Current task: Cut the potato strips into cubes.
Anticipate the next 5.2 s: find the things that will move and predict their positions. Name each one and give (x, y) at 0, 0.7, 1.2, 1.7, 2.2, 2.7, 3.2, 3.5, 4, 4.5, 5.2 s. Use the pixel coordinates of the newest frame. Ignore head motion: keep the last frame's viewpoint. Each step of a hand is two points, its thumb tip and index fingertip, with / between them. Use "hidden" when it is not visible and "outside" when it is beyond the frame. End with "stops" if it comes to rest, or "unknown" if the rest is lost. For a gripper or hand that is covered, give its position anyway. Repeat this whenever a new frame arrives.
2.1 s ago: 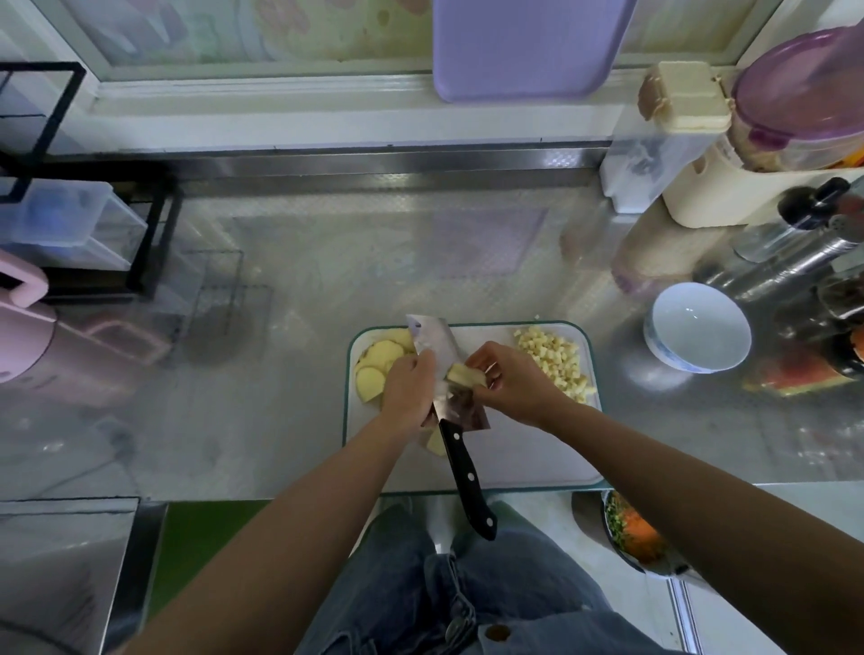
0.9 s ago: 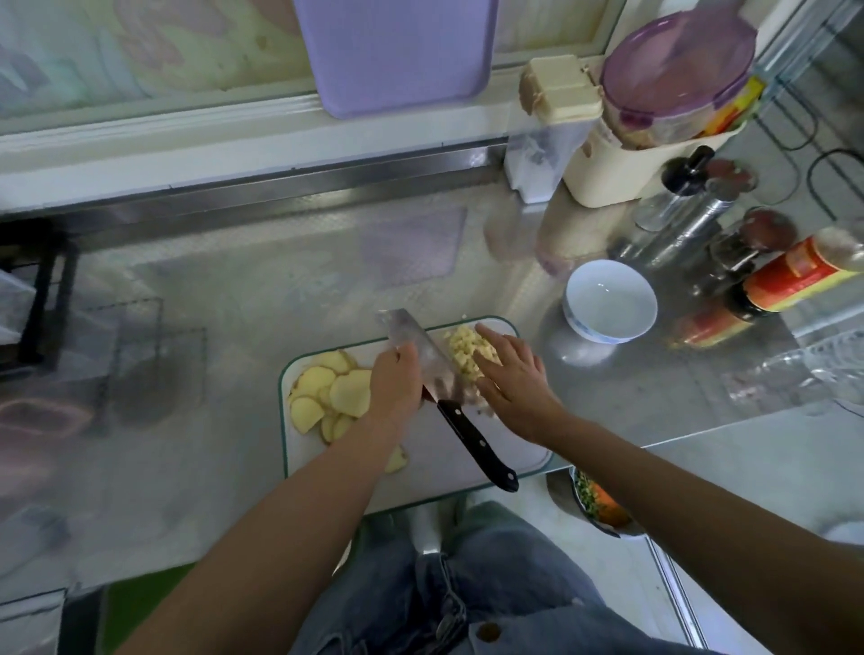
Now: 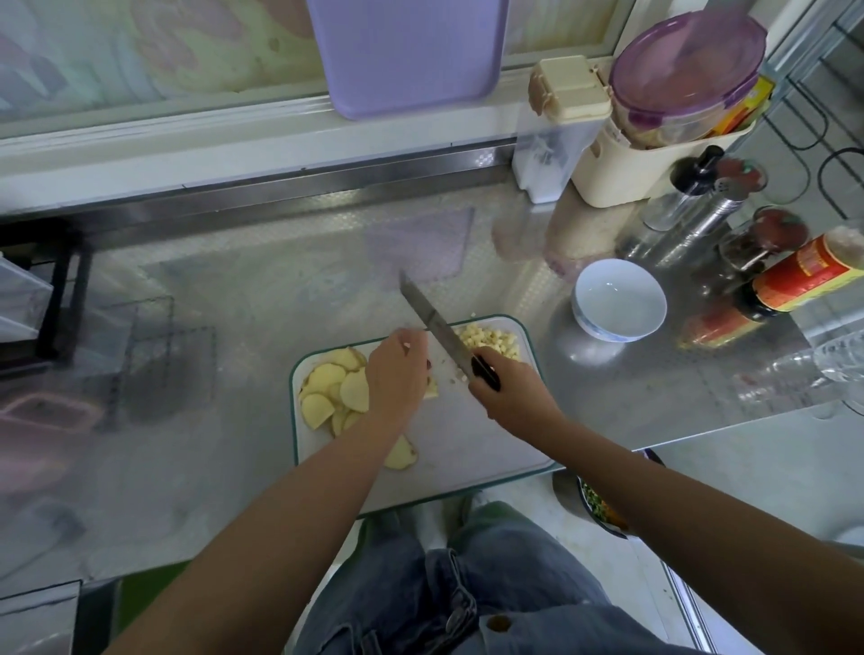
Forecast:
cleaver with black handle: (456, 348) (473, 375) (465, 368) (456, 376) (458, 369) (449, 378) (447, 376) (445, 380) (444, 378) (444, 376) (438, 385)
left hand: (419, 333)/(427, 347) (428, 398)/(417, 380) (436, 399)/(424, 380) (438, 396)/(432, 385) (437, 400)/(425, 381) (434, 401)/(425, 389) (430, 404)/(421, 387) stops
right hand: (470, 374)/(465, 360) (482, 396)/(492, 399) (479, 384)/(491, 395) (474, 391)/(476, 399) (471, 384)/(480, 395) (466, 398)/(471, 402) (463, 392)/(472, 404) (462, 401)/(468, 408) (458, 392)/(470, 405) (460, 396)/(469, 405) (456, 406)/(466, 414)

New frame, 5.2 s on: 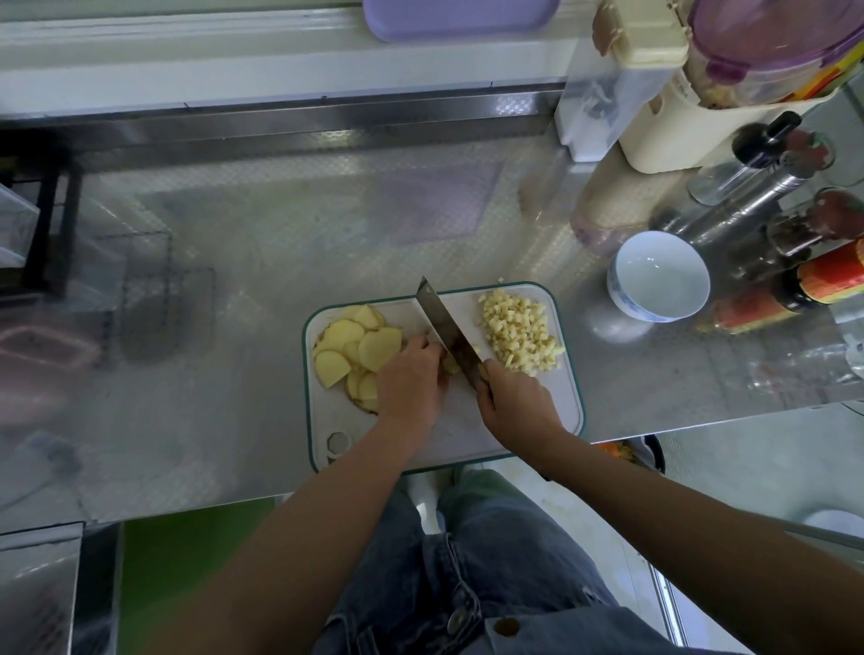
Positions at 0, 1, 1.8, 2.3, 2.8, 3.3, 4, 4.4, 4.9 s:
cleaver with black handle: (462, 352) (464, 350) (464, 359) (463, 369) (468, 365) (496, 337) (529, 326) (562, 324) (480, 343)
left hand: (445, 368)/(440, 355) (444, 365)/(437, 358) (441, 361)/(434, 363) (425, 369)/(424, 364) (431, 373)/(431, 365) (438, 366)/(438, 358) (482, 355)/(501, 308) (507, 338)/(503, 326) (466, 321)/(480, 340)
right hand: (479, 376)/(488, 385) (475, 370)/(484, 382) (477, 379)/(486, 388) (473, 390)/(483, 401) (481, 385)/(490, 395) (507, 355)/(513, 364) (532, 342)/(537, 355) (561, 339)/(566, 353) (518, 348)/(500, 308)

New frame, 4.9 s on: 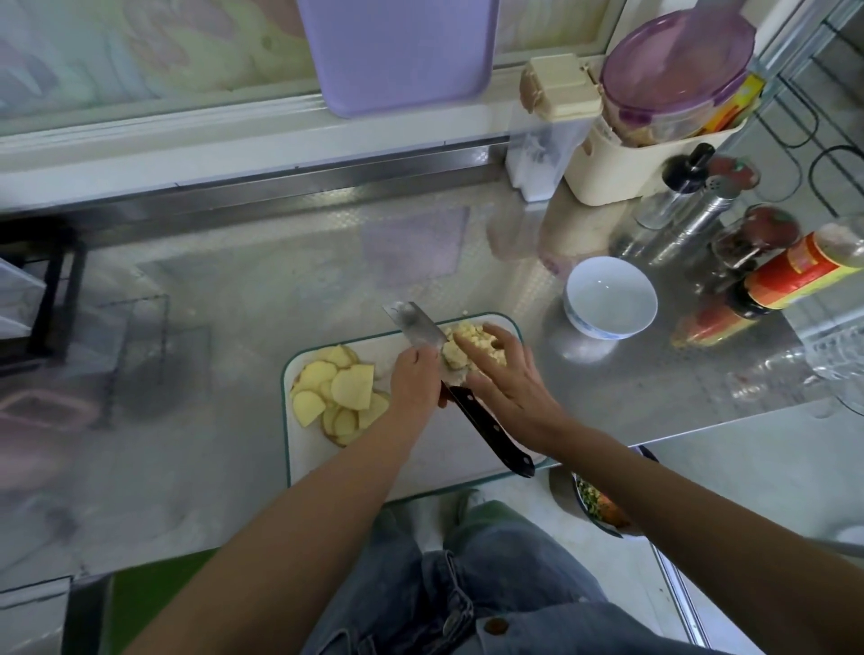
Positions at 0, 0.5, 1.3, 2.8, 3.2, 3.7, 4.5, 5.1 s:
cleaver with black handle: (443, 371) (430, 383) (432, 387) (419, 371) (439, 374) (432, 371) (471, 351) (473, 365)
potato slice: (352, 386) (352, 386) (352, 386) (361, 387) (415, 394) (434, 405) stops
potato slice: (317, 375) (317, 375) (317, 375) (317, 375) (317, 375) (323, 378) (415, 384) (430, 395)
left hand: (429, 352)/(442, 369) (408, 361)/(424, 376) (403, 369)/(405, 376) (361, 378)/(352, 365) (405, 378)/(399, 375) (322, 391)/(305, 364) (409, 390)/(395, 381) (412, 396)/(402, 413)
right hand: (469, 372)/(454, 336) (448, 373)/(433, 340) (461, 373)/(458, 340) (428, 396)/(437, 401) (454, 396)/(459, 410) (444, 389)/(446, 403) (480, 377)/(476, 387) (484, 392)/(483, 400)

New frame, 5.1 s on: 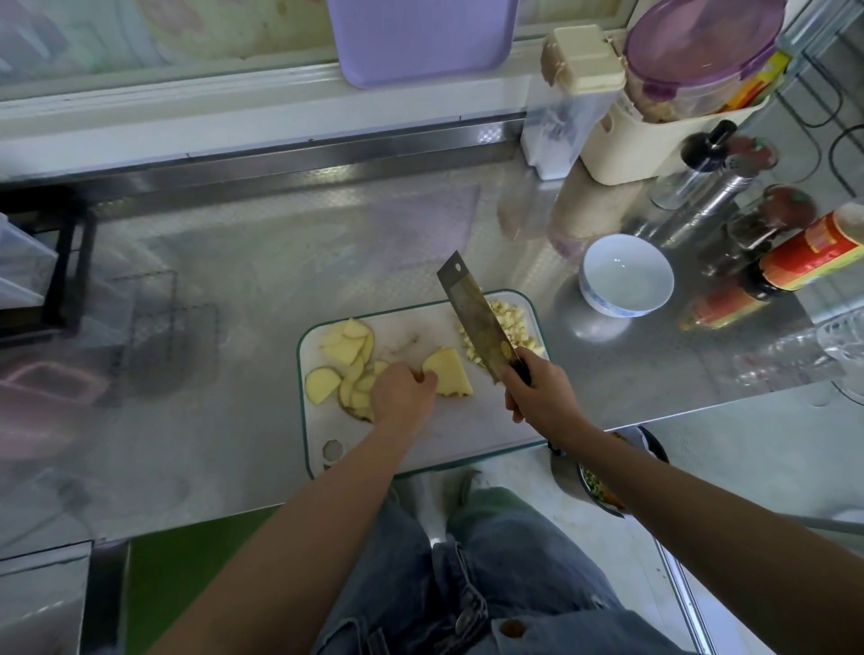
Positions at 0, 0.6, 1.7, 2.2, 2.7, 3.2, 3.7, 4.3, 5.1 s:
cleaver with black handle: (490, 339) (489, 336) (473, 364) (471, 361) (470, 351) (466, 356) (462, 359) (465, 348) (453, 355)
left hand: (428, 370)/(418, 387) (443, 370)/(439, 351) (457, 394)/(430, 356) (460, 382)/(431, 340) (436, 362)/(418, 350) (436, 364)/(423, 362) stops
right hand: (501, 366)/(500, 374) (499, 360)/(499, 367) (485, 390)/(486, 389) (486, 389)/(493, 394) (485, 368)/(498, 385) (479, 368)/(494, 383) (479, 373)/(483, 386) (477, 364)/(490, 384) (468, 375)/(475, 384)

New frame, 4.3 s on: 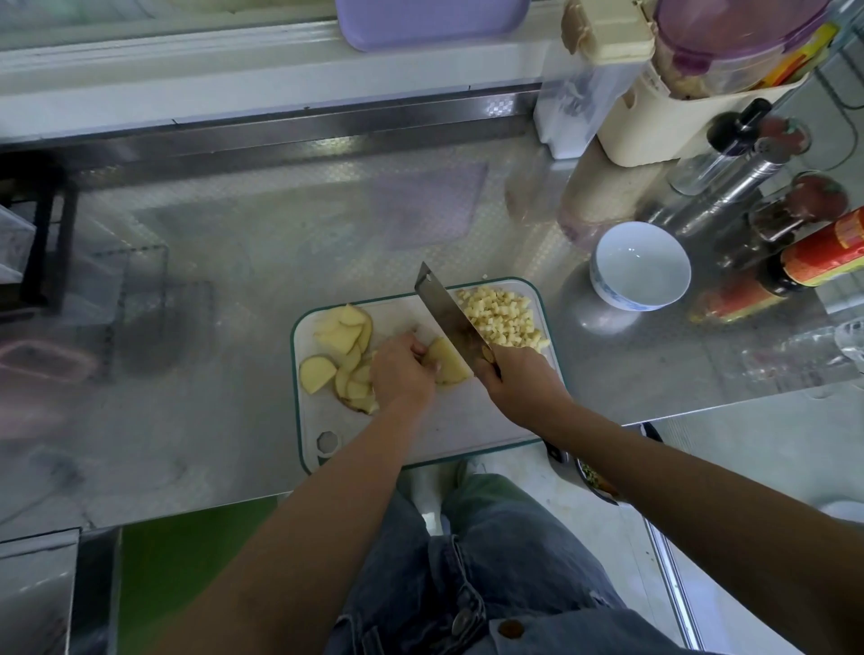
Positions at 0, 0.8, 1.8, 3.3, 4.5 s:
cleaver with black handle: (467, 340) (455, 347) (451, 346) (453, 353) (448, 356)
left hand: (436, 359)/(424, 352) (433, 361)/(424, 353) (432, 360)/(425, 352) (424, 357)/(420, 358) (426, 364)/(424, 378)
right hand: (480, 357)/(493, 379) (470, 368)/(477, 377) (465, 366)/(475, 381) (469, 366)/(485, 388) (463, 369)/(481, 388)

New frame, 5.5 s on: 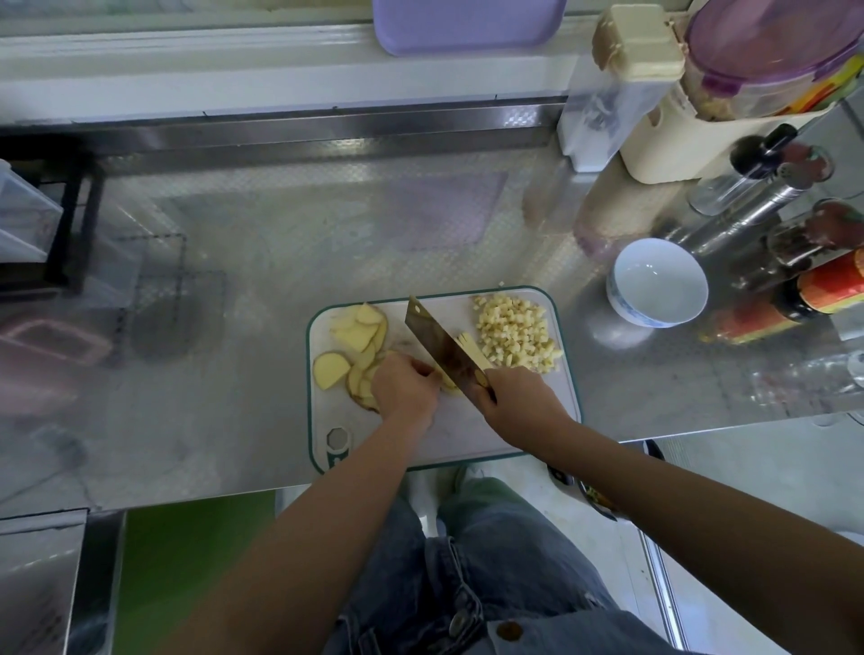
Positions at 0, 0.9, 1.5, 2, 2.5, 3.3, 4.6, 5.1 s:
cleaver with black handle: (462, 369) (506, 319) (524, 333) (508, 336) (514, 342) (514, 339) (487, 341) (485, 331)
potato slice: (459, 370) (470, 366) (474, 374) (472, 374) (473, 374) hidden (449, 347) (448, 348)
potato slice: (462, 363) (470, 360) (476, 370) (473, 370) (474, 370) hidden (449, 342) (449, 343)
left hand: (434, 369)/(438, 377) (449, 377)/(448, 345) (448, 386)/(484, 339) (459, 389)/(466, 346) (463, 373)/(462, 349) (457, 363)/(465, 337) (453, 364)/(442, 323) (445, 358)/(439, 327)
right hand: (468, 377)/(488, 403) (517, 338)/(526, 362) (533, 353)/(534, 375) (520, 353)/(527, 376) (524, 360)/(529, 382) (526, 355)/(532, 379) (500, 359)/(512, 384) (499, 347)/(510, 375)

